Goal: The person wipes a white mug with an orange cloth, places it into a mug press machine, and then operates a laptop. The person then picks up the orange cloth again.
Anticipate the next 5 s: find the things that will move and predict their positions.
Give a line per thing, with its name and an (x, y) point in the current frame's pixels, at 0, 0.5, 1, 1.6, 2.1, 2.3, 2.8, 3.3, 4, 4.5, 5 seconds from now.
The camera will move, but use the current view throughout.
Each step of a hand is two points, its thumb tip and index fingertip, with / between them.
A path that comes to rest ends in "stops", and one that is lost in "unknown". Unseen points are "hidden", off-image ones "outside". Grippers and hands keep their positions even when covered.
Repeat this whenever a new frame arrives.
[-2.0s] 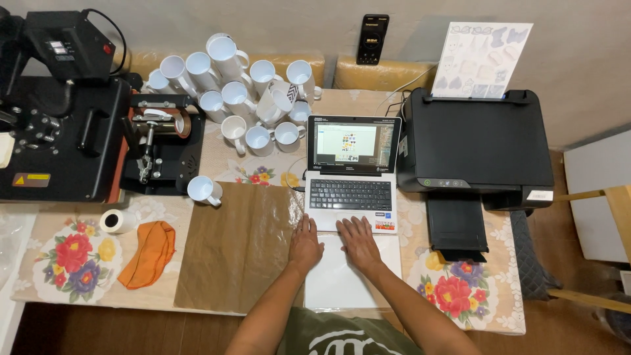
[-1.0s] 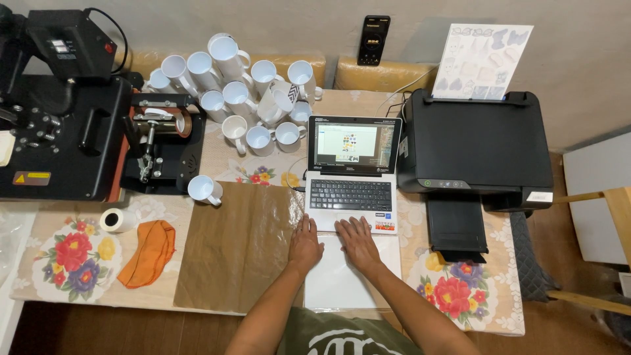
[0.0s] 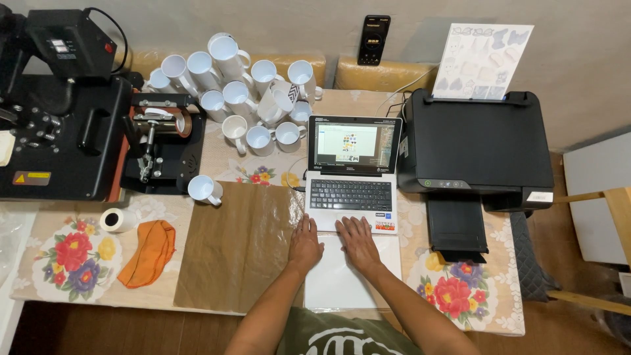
left hand: (323, 244)/(312, 221) (322, 244)/(312, 221) (322, 245)/(312, 221) (323, 245)/(312, 221) (322, 244)/(312, 221) (322, 244)/(312, 221) (322, 244)/(312, 218) (320, 246)/(313, 218) (320, 270)/(302, 258) stops
right hand: (343, 246)/(335, 224) (343, 247)/(335, 224) (344, 246)/(336, 224) (344, 246)/(336, 224) (345, 247)/(342, 227) (355, 255)/(356, 235) (371, 281)/(383, 259) (372, 293)/(395, 277) (394, 279)/(398, 275) (402, 283)/(401, 281) (405, 281)/(404, 284)

